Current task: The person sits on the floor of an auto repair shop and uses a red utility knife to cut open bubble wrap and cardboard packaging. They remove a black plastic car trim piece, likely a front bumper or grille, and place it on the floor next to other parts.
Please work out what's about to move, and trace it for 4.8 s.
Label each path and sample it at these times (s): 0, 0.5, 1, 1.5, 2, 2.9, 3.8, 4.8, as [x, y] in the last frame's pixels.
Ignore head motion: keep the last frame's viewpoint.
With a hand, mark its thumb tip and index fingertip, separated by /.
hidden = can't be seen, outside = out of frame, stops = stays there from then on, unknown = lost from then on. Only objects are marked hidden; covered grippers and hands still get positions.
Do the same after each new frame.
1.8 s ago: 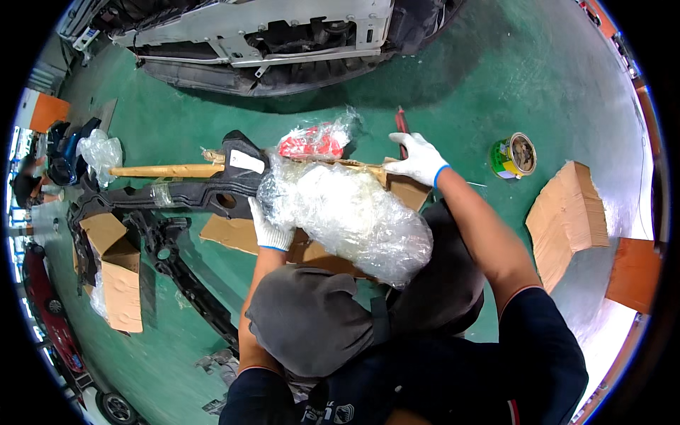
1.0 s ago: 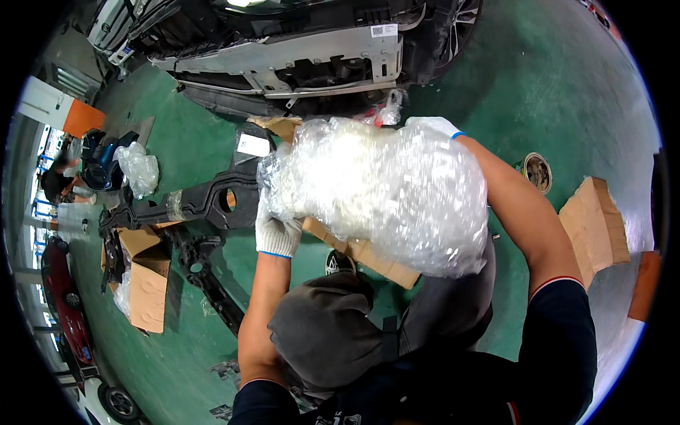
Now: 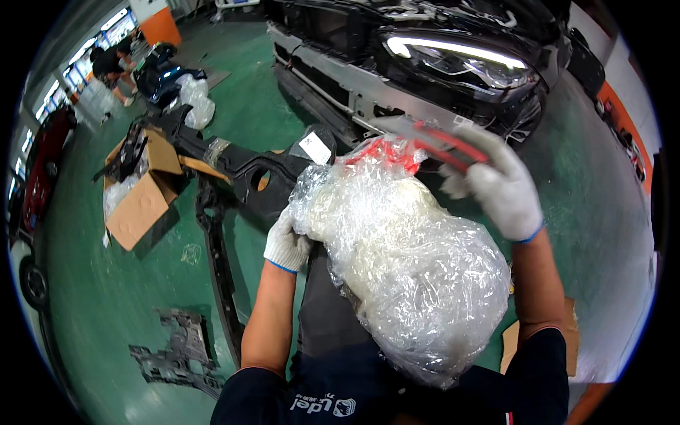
red and black utility knife: [446, 147] [407, 189] [344, 121] [330, 137] [318, 183] [320, 201] [333, 179] [421, 217]
black plastic car trim piece with bubble-wrapped end and wooden brace: [324, 202] [330, 208] [334, 214] [335, 216] [335, 225] [332, 232] [347, 226] [373, 233]
left hand: [297, 202]/[309, 193] [323, 204]/[295, 185] [347, 228]/[318, 218] [339, 225]/[326, 226] [334, 234]/[325, 234] [324, 258]/[320, 254] [351, 240]/[350, 244] [366, 248]/[365, 255]
right hand: [480, 170]/[469, 132] [436, 215]/[429, 168] [367, 122]/[362, 87] [331, 92]/[320, 84] [311, 147]/[294, 143] [318, 183]/[297, 164] [325, 142]/[302, 123] [445, 212]/[417, 208]

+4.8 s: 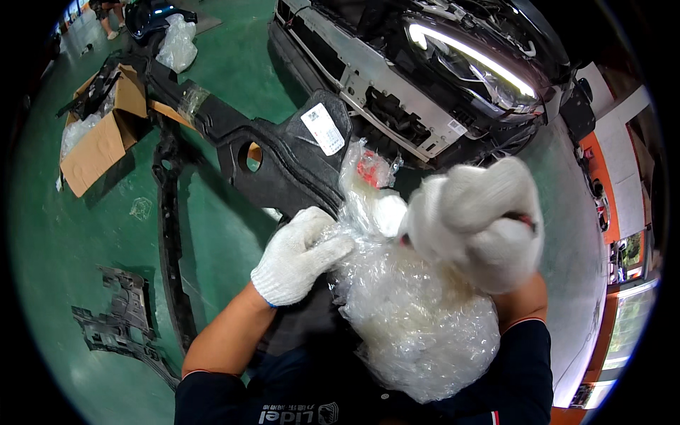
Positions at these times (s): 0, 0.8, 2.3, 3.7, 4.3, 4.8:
red and black utility knife: [457, 228] [443, 302] [454, 281] [532, 295] [530, 279] [531, 286]
black plastic car trim piece with bubble-wrapped end and wooden brace: [353, 223] [341, 222] [355, 204] [347, 214] [351, 217] [340, 214]
left hand: [344, 239]/[339, 246] [341, 233]/[339, 235] [384, 326]/[397, 240] [375, 322]/[377, 280] [383, 333]/[389, 292] [383, 334]/[382, 297]
right hand: [484, 229]/[455, 218] [422, 298]/[410, 276] [422, 302]/[422, 242] [553, 306]/[554, 297] [569, 295]/[561, 279] [563, 314]/[565, 269]

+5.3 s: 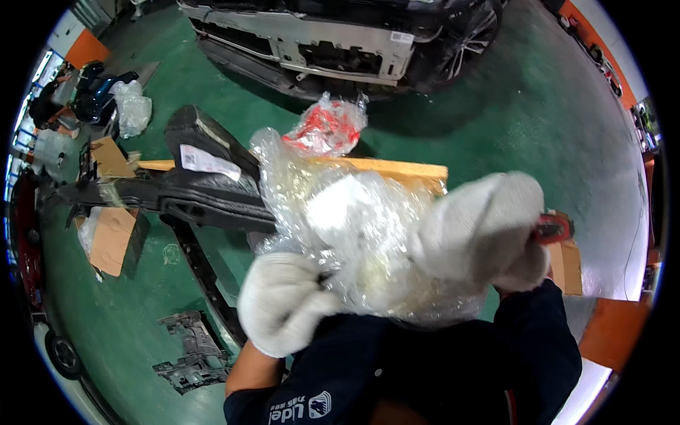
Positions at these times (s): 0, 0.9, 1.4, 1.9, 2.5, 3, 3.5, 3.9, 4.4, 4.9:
red and black utility knife: [531, 228] [521, 257] [573, 184] [386, 230] [396, 147] [423, 144] [357, 182] [326, 144] [318, 173] [380, 201]
black plastic car trim piece with bubble-wrapped end and wooden brace: [297, 218] [281, 209] [278, 209] [268, 204] [283, 178] [280, 149] [293, 175] [296, 193] stops
left hand: [341, 304]/[323, 283] [380, 307]/[376, 284] [363, 316]/[380, 285] [377, 298]/[376, 256] [366, 251]/[375, 210] [287, 164]/[283, 159] [292, 184]/[287, 182] [294, 198]/[293, 195] [290, 191]/[297, 197] [289, 193]/[296, 200]
right hand: [507, 231]/[452, 187] [495, 258]/[477, 200] [580, 196]/[546, 165] [398, 234]/[367, 189] [388, 166]/[390, 128] [404, 148]/[413, 126] [350, 187]/[350, 173] [327, 126]/[319, 115] [307, 181]/[304, 170] [371, 209]/[366, 202]

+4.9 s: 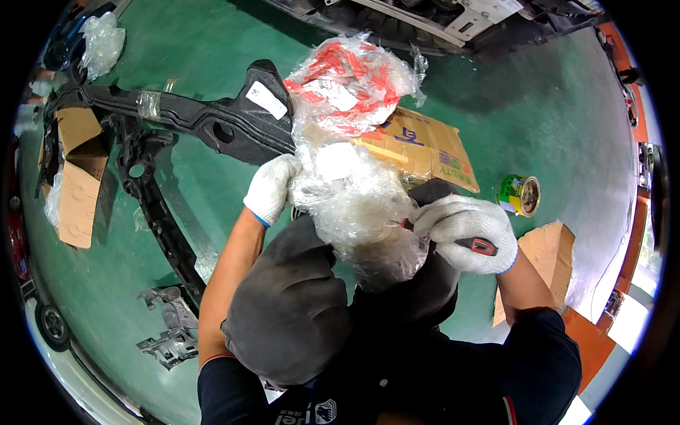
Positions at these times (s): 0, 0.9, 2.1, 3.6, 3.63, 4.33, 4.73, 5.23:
red and black utility knife: [457, 239] [428, 207] [465, 187] [334, 214] [330, 215] [388, 190] [396, 206] [395, 214]
black plastic car trim piece with bubble-wrapped end and wooden brace: [306, 165] [304, 162] [302, 162] [289, 183] [287, 185] [286, 186] stops
left hand: [292, 164]/[301, 173] [291, 164]/[303, 165] [290, 165]/[293, 165] [301, 234]/[308, 229] [299, 236]/[307, 230] [302, 243]/[303, 239] [298, 242]/[295, 239] [302, 255]/[300, 249]
right hand: [441, 245]/[437, 236] [410, 219]/[408, 195] [477, 180]/[473, 168] [339, 224]/[327, 202] [337, 224]/[326, 202] [383, 163]/[374, 143] [369, 203]/[363, 197] [359, 223]/[350, 211]

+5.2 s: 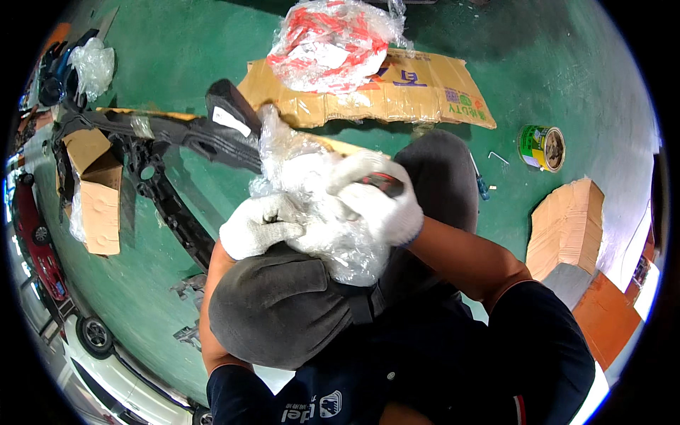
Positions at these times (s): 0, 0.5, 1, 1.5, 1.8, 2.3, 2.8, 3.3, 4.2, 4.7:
red and black utility knife: [379, 184] [391, 175] [356, 176] [367, 162] [399, 184] [376, 154] [455, 146] [430, 137] [340, 135] [325, 117]
black plastic car trim piece with bubble-wrapped end and wooden brace: [274, 170] [273, 168] [270, 162] [272, 165] [277, 169] [275, 170] [276, 168] [274, 172] [284, 156] [290, 154]
left hand: [298, 233]/[296, 227] [296, 232]/[294, 226] [294, 230]/[289, 225] [293, 237]/[290, 230] [297, 248]/[297, 239] [295, 242]/[295, 235] [285, 234]/[296, 223] [283, 239]/[290, 228] [304, 183]/[296, 172] [316, 187]/[304, 171]
right hand: [340, 197]/[327, 186] [350, 186]/[341, 183] [333, 184]/[320, 178] [326, 179]/[316, 167] [372, 203]/[361, 205] [347, 154]/[335, 145] [434, 126]/[415, 113] [403, 124]/[391, 114] [332, 149]/[333, 137] [306, 91]/[303, 89]

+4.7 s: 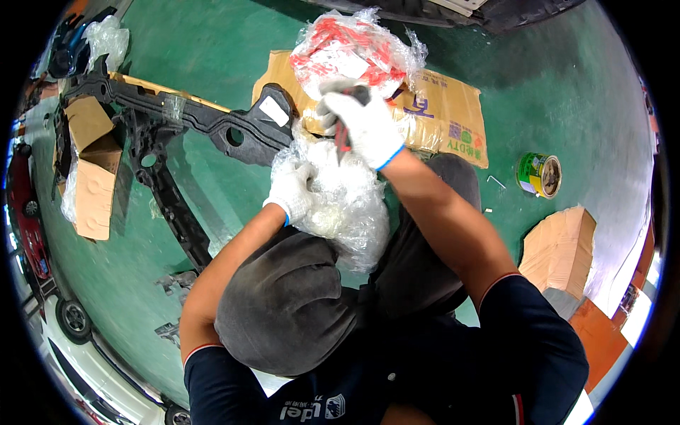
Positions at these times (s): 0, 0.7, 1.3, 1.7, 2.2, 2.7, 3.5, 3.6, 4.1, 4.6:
red and black utility knife: [344, 125] [321, 130] [328, 144] [396, 54] [326, 138] [323, 158] [327, 160] [362, 127] [317, 161] [328, 99]
left hand: [321, 195]/[309, 178] [317, 194]/[315, 183] [328, 203]/[319, 189] [325, 203]/[323, 189] [318, 207]/[318, 199] [318, 205]/[322, 196] [304, 214]/[307, 203] [297, 216]/[300, 206] [314, 175]/[294, 159] [316, 181]/[315, 173]
right hand: [329, 98]/[325, 95] [298, 123]/[298, 126] [308, 134]/[310, 144] [377, 2]/[364, 15] [307, 133]/[303, 128] [307, 146]/[307, 151] [336, 161]/[333, 152] [357, 140]/[356, 130] [322, 171]/[310, 149] [306, 87]/[301, 80]

